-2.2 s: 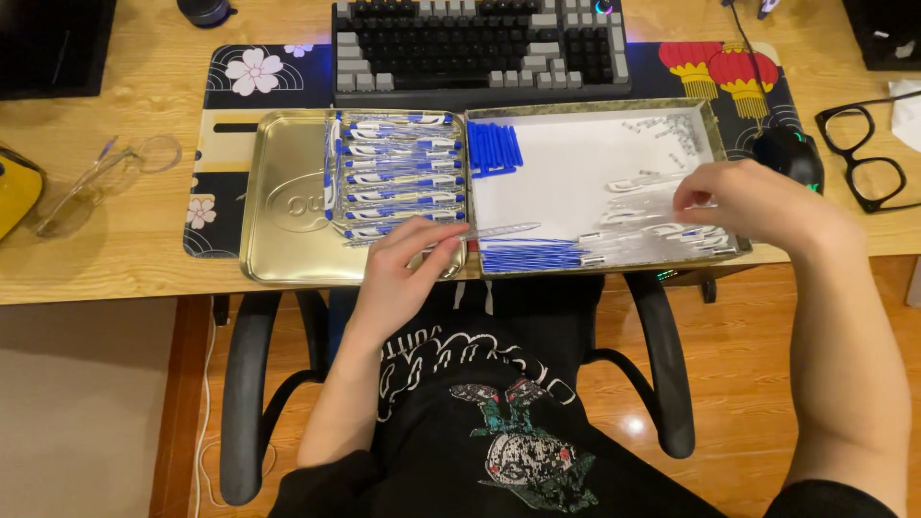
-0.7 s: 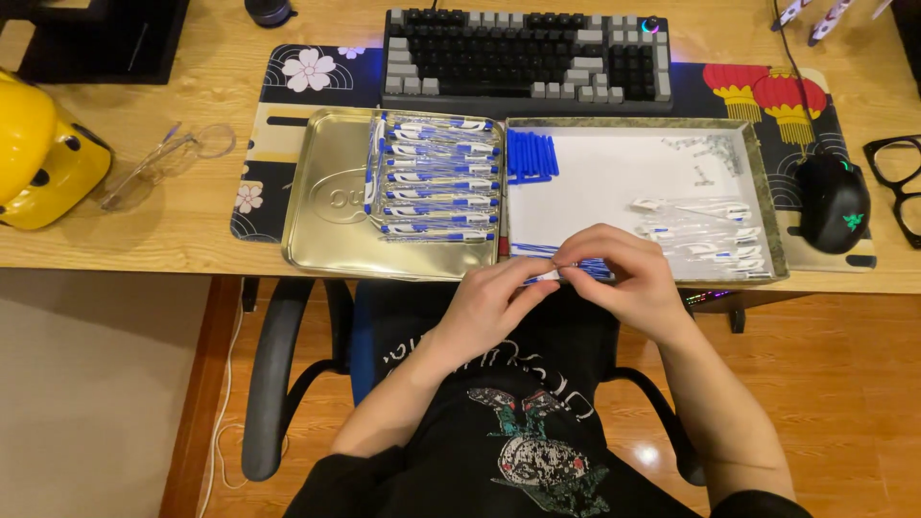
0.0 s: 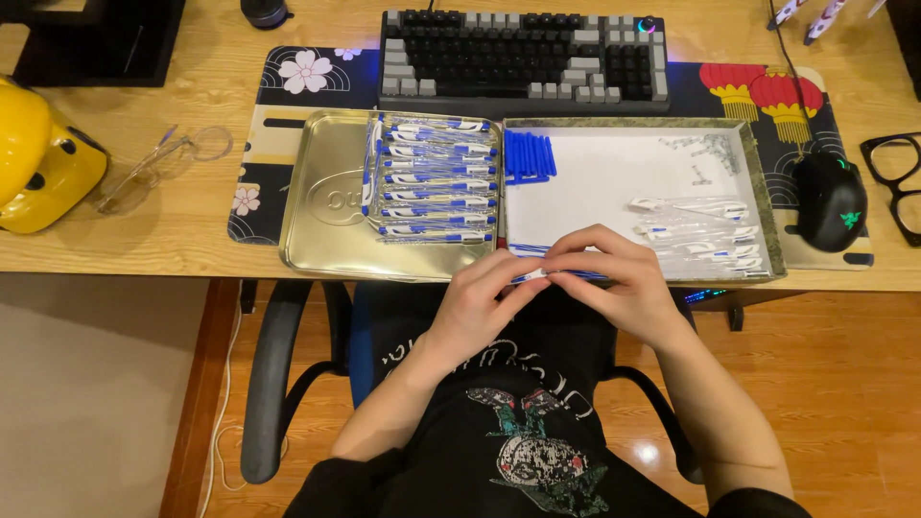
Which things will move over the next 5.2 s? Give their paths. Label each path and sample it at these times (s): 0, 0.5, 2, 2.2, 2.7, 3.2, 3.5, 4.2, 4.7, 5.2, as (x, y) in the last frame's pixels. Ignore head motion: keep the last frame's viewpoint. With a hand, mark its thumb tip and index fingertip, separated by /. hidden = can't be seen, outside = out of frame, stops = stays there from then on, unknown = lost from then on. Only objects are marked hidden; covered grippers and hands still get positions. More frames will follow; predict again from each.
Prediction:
clear pen barrel with white clip: (522, 278) (523, 272) (501, 268) (499, 268) (502, 265) (487, 257) (489, 259) (499, 262) (501, 260) (491, 263)
thin blue ink refill: hidden hidden (593, 218) (599, 220) (570, 222) hidden hidden hidden hidden hidden
blue pen plunger: hidden hidden hidden hidden hidden hidden (556, 145) (553, 169) (550, 189) (524, 250)
left hand: (546, 280)/(549, 263) (543, 279)/(549, 261) (525, 265)/(533, 255) (524, 265)/(529, 257) (524, 261)/(531, 249) (512, 253)/(513, 243) (514, 256)/(515, 245) (524, 263)/(524, 254) (525, 262)/(528, 252) (516, 255)/(519, 244)
right hand: (551, 277)/(546, 267) (561, 262)/(565, 257) (555, 253)/(552, 245) (563, 247)/(560, 241) (531, 252)/(527, 240) (567, 191)/(545, 152) (577, 193)/(554, 161) (581, 192)/(567, 178) (557, 202)/(542, 184) (539, 251)/(537, 252)

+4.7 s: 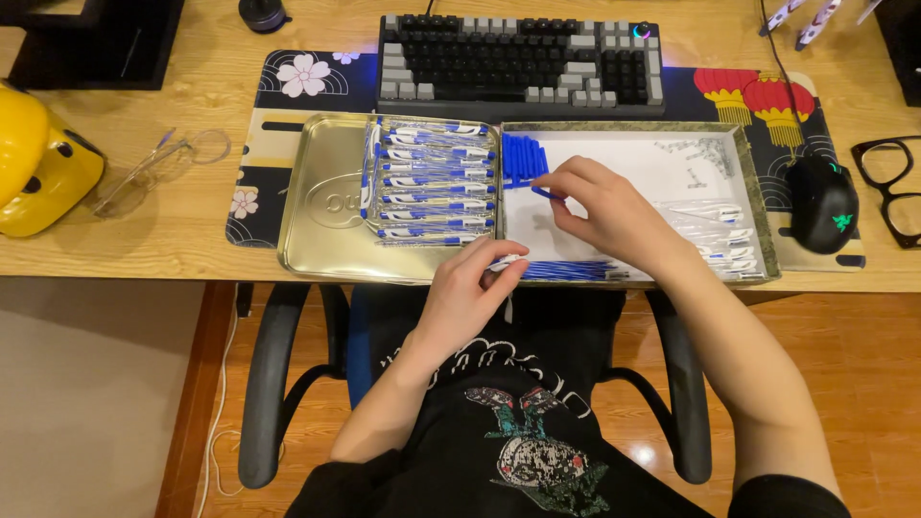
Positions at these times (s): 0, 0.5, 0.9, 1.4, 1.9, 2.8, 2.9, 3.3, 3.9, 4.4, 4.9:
clear pen barrel with white clip: (499, 263) (490, 267) (498, 275) (492, 275) (500, 279) (504, 288) (505, 289) (493, 289) (395, 246) (305, 148) (339, 144)
blue pen plunger: (547, 193) (521, 253) (531, 265) (520, 264) (526, 269) (537, 276) (536, 280) (479, 263) (396, 238) (310, 122) (343, 133)
left hand: (522, 265)/(526, 255) (514, 258)/(517, 247) (522, 272)/(524, 260) (515, 270)/(521, 254) (518, 273)/(524, 264) (530, 286)/(535, 273) (530, 287)/(534, 273) (528, 288)/(528, 279) (391, 238)/(424, 250) (311, 153)/(307, 124) (337, 150)/(326, 153)
right hand: (554, 206)/(540, 188) (537, 254)/(535, 255) (540, 261)/(533, 257) (531, 266)/(528, 259) (538, 271)/(527, 272) (556, 278)/(548, 270) (552, 283)/(540, 277) (533, 309)/(513, 269) (578, 295)/(584, 226) (582, 303)/(580, 238) (682, 211)/(665, 196)

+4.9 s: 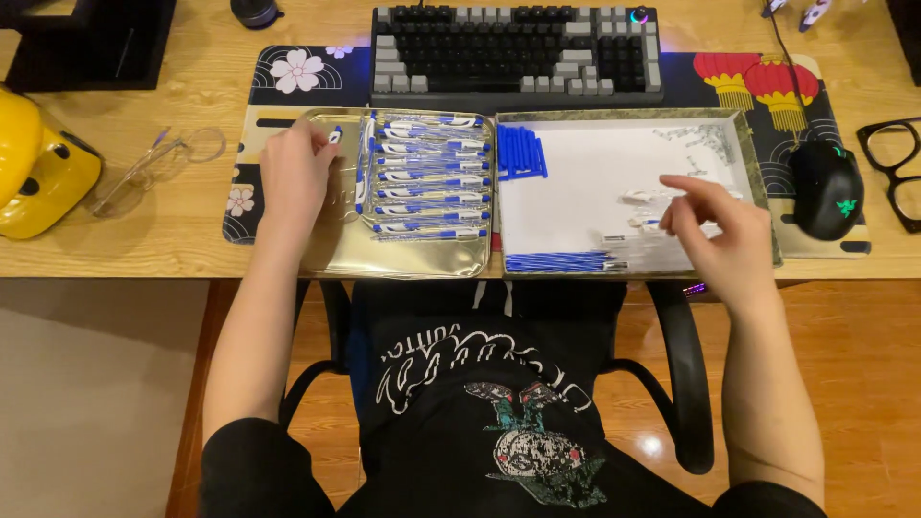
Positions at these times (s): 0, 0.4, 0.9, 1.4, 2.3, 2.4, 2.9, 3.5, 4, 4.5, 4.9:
clear pen barrel with white clip: (332, 141) (340, 134) (355, 161) stops
clear pen barrel with white clip: (662, 196) (657, 197) (654, 199) (652, 199) hidden hidden hidden hidden (522, 272) (523, 274) (496, 255)
left hand: (332, 147)/(320, 150) (337, 138)/(330, 164) (361, 132)/(346, 169) (364, 129)/(363, 122) (556, 246)/(571, 233) (556, 250)/(568, 236) (559, 249)/(572, 236) (546, 250)/(550, 238) (531, 270)/(534, 262) (530, 271)/(532, 258) (513, 270)/(517, 261)
right hand: (679, 201)/(662, 186) (651, 201)/(654, 190) (650, 210)/(647, 192) (643, 206)/(643, 197) (638, 179)/(645, 141) (650, 177)/(665, 164) (680, 173)/(685, 183) (650, 176)/(652, 171) (550, 270)/(549, 261) (550, 272)/(550, 264) (533, 276)/(530, 270)

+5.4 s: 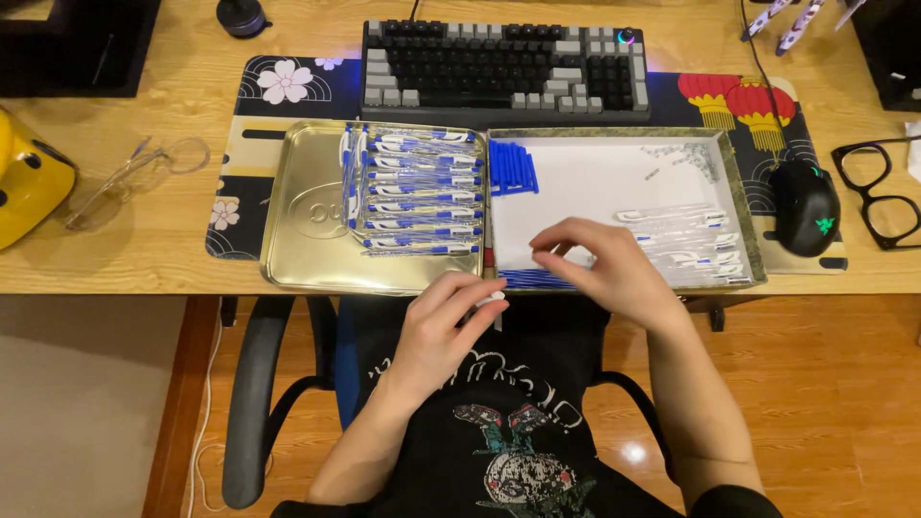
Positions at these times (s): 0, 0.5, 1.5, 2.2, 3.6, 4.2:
clear pen barrel with white clip: (486, 299) (479, 304) (469, 295) (461, 292) (468, 291) (469, 294)
thin blue ink refill: hidden hidden (542, 281) (535, 255) hidden hidden
left hand: (502, 300)/(505, 284) (496, 305)/(500, 289) (489, 293)/(494, 280) (482, 287)/(485, 279) (488, 289)/(486, 278) (490, 292)/(488, 281)
right hand: (539, 261)/(532, 247) (535, 273)/(541, 269) (535, 286)/(532, 286) (535, 259)/(526, 251) (547, 206)/(542, 193) (574, 193)/(580, 192)

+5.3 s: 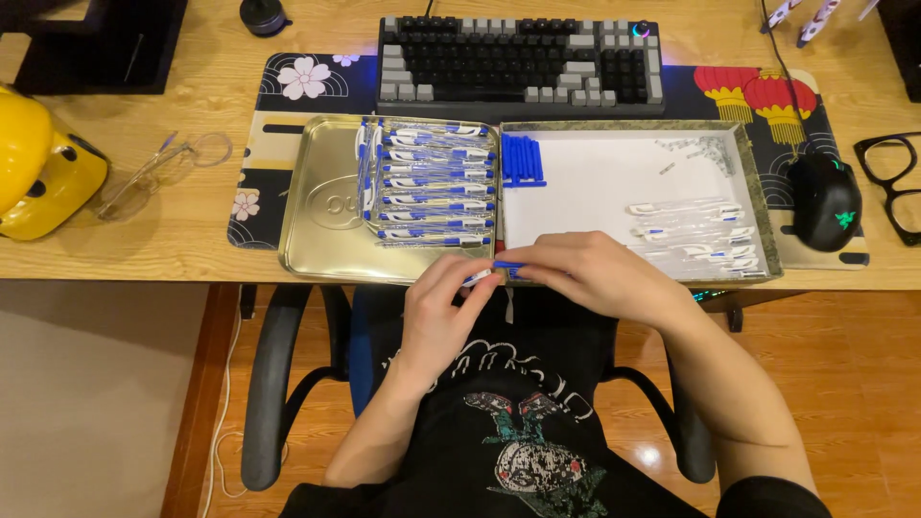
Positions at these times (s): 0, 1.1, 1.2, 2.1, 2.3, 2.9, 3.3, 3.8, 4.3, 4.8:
clear pen barrel with white clip: (476, 278) (481, 280) (482, 280) (472, 285) (465, 291) (291, 217) (307, 191) (343, 169) stops
blue pen plunger: (511, 265) (513, 269) (513, 270) (503, 277) (501, 278) (270, 230) (301, 220) hidden hidden hidden
left hand: (497, 275)/(496, 262) (499, 279)/(503, 266) (501, 279)/(503, 264) (499, 280)/(493, 274) (501, 286)/(492, 270) (290, 221)/(273, 217) (316, 207)/(308, 206) (341, 205)/(339, 198) (363, 195)/(357, 188) (361, 190)/(348, 170)
right hand: (519, 270)/(500, 258) (527, 269)/(518, 264) (525, 272)/(516, 266) (501, 316)/(483, 255) (505, 321)/(494, 250) (562, 307)/(546, 253) (571, 317)/(552, 267) (619, 266)/(598, 245) (641, 236)/(633, 218) (645, 210)/(649, 215)

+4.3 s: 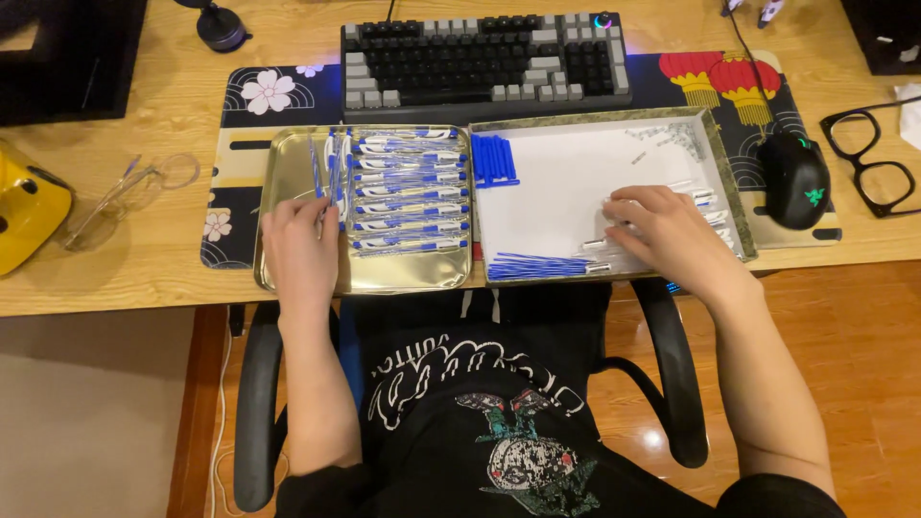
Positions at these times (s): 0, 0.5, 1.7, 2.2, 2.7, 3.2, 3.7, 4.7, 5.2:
clear pen barrel with white clip: hidden hidden (452, 402) (474, 347) (491, 303) (504, 269) (516, 256) (530, 251) (525, 249)
small metal spring: (638, 157) (638, 157) (638, 157) (638, 157) (638, 157) hidden hidden (562, 230) (552, 239)
left hand: (334, 210)/(327, 204) (330, 205)/(316, 186) (507, 383)/(544, 377) unknown
right hand: (614, 232)/(606, 214) (617, 204)/(622, 209) (691, 438)/(641, 388) unknown

